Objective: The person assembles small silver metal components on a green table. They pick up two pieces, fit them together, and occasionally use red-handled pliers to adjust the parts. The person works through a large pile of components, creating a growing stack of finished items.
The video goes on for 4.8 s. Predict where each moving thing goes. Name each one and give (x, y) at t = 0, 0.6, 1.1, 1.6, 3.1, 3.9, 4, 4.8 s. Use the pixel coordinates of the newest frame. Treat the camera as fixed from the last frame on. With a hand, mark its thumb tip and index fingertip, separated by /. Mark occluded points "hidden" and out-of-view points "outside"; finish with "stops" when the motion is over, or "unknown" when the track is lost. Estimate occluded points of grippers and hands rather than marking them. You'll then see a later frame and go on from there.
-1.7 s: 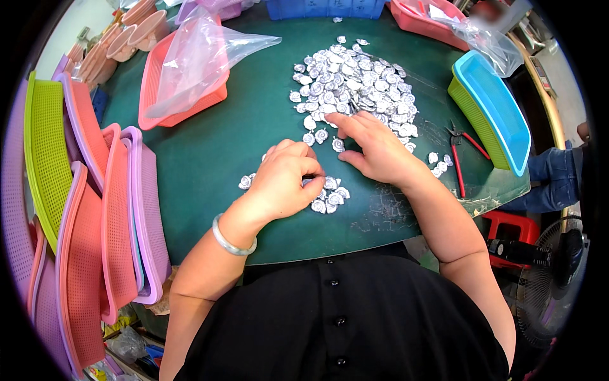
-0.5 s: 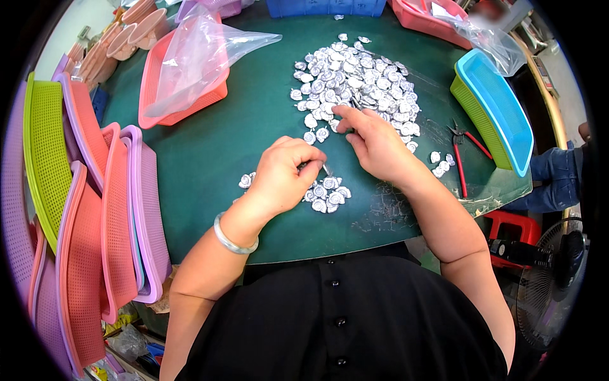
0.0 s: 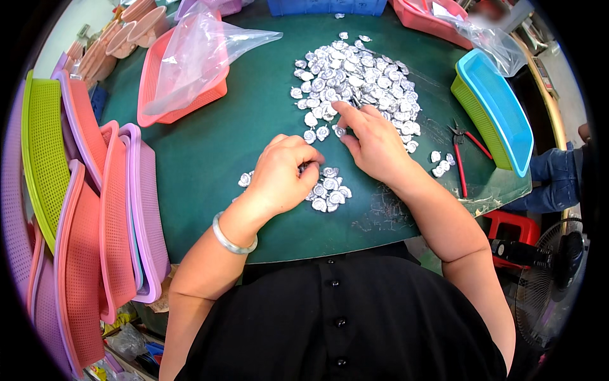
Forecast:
silver rose-shaped metal piece: (339, 130) (335, 148) (325, 153) (324, 150) (315, 170) hidden hidden hidden
silver rose-shaped metal piece: (323, 132) (323, 132) (323, 132) (328, 142) (322, 145) (326, 166) stops
silver rose-shaped metal piece: (309, 136) (309, 136) (309, 136) (309, 136) (309, 136) (309, 136) (309, 136) (325, 152)
left hand: (310, 166)/(318, 162) (310, 161)/(314, 154) (319, 159)/(320, 150) (319, 159)/(319, 146) (316, 149)/(320, 145) (320, 175)/(318, 167) (309, 160)/(306, 154) (305, 159)/(307, 149)
right hand: (348, 139)/(334, 107) (345, 151)/(330, 118) (339, 155)/(324, 113) (342, 145)/(322, 115) (338, 143)/(332, 104) (337, 142)/(311, 111) (335, 145)/(307, 118) (341, 148)/(320, 116)

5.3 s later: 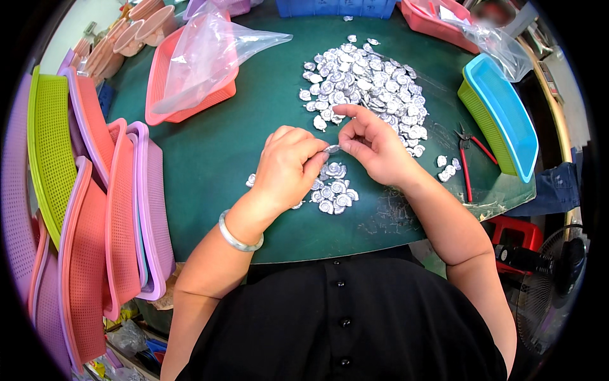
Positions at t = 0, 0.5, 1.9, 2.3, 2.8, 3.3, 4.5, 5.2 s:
silver rose-shaped metal piece: (337, 118) (337, 118) (332, 145) (330, 146) (380, 143) (456, 164) stops
silver rose-shaped metal piece: hidden hidden hidden hidden hidden (390, 153) (346, 163) (347, 160)
left hand: (321, 157)/(323, 147) (319, 152)/(320, 154) (332, 159)/(330, 165) (322, 148)/(326, 149) (314, 151)/(318, 149) (313, 150)/(315, 149) (344, 168)/(349, 175) (337, 164)/(342, 155)
right hand: (345, 145)/(335, 113) (360, 135)/(339, 105) (341, 143)/(334, 106) (341, 144)/(334, 109) (389, 143)/(377, 110) (467, 135)/(467, 112) (357, 171)/(351, 151) (363, 162)/(365, 120)

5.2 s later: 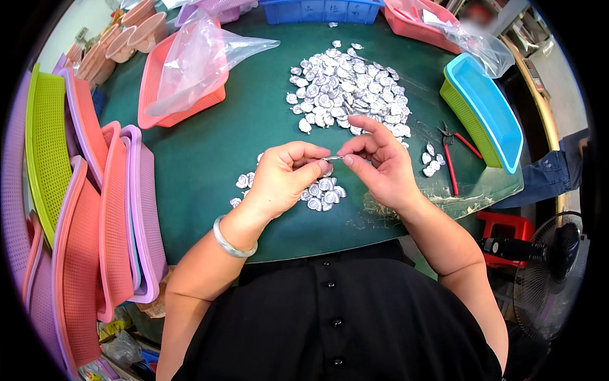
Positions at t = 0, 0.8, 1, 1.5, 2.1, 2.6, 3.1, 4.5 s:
silver rose-shaped metal piece: (333, 158) (333, 160) (332, 162) (327, 170) (327, 171) (327, 171) hidden hidden
silver rose-shaped metal piece: hidden hidden hidden (354, 135) (342, 155) (333, 160) (331, 160) (322, 168)
left hand: (323, 163)/(328, 154) (321, 157)/(329, 158) (322, 160)/(329, 162) (324, 173)/(321, 169) (321, 168)/(320, 162) (323, 165)/(324, 168) (321, 158)/(328, 167) (311, 147)/(308, 152)
right hand: (348, 160)/(349, 120) (350, 160)/(349, 123) (356, 150)/(353, 118) (363, 139)/(348, 111) (353, 161)/(339, 130) (345, 158)/(341, 125) (344, 157)/(338, 128) (358, 129)/(339, 101)

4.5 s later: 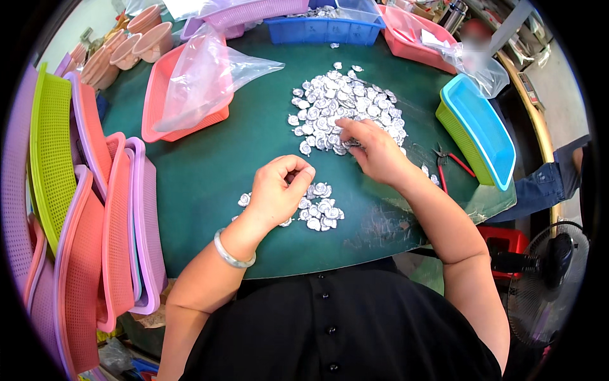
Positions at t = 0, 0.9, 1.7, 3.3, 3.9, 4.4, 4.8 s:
silver rose-shaped metal piece: (352, 143) (358, 154) (344, 168) (346, 190) stops
silver rose-shaped metal piece: hidden hidden hidden hidden (367, 168) (366, 168) (341, 180)
left hand: (312, 170)/(309, 174) (337, 154)/(339, 156) (326, 163)/(331, 145) (325, 174)/(328, 161) (323, 175)/(325, 164) (326, 179)/(328, 168) (337, 172)/(340, 162)
right hand: (356, 151)/(339, 124) (353, 152)/(346, 127) (345, 162)/(340, 131) (349, 157)/(339, 129) (420, 192)/(408, 184) (375, 172)/(354, 153) (355, 183)/(334, 138)

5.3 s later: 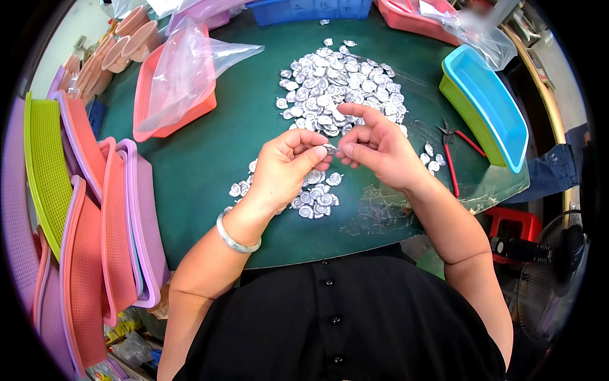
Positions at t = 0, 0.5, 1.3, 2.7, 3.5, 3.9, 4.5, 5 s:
silver rose-shaped metal piece: hidden hidden hidden (338, 136) (330, 144) (331, 150) (326, 33) hidden
right hand: (346, 150)/(339, 112) (346, 156)/(341, 107) (344, 157)/(331, 116) (347, 133)/(343, 101) (346, 143)/(338, 111) (345, 148)/(337, 110) (336, 29)/(338, 18) (344, 95)/(334, 76)

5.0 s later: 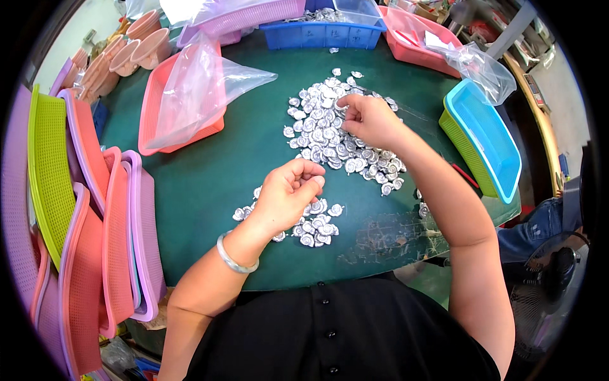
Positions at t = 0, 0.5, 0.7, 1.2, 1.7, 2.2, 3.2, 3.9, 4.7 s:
silver rose-shaped metal piece: (341, 116) (332, 120) (337, 127) (409, 208) (408, 207) hidden hidden hidden hidden
silver rose-shaped metal piece: (386, 189) (386, 189) (386, 189) (386, 189) (386, 189) (387, 191) (351, 206) (347, 196) (347, 199)
left hand: (321, 179)/(324, 174) (319, 180)/(322, 174) (319, 178)/(322, 173) (318, 180)/(322, 176) (316, 181)/(319, 176) (334, 237)/(330, 233) (340, 204)/(341, 211) (335, 195)/(338, 201) (334, 200)/(336, 201)
right hand: (348, 127)/(340, 107) (339, 124)/(334, 99) (346, 132)/(339, 103) (419, 212)/(407, 202) (418, 214)/(413, 193) (393, 198)/(386, 175) (359, 213)/(357, 183) (380, 186)/(374, 165) (381, 184)/(374, 159)

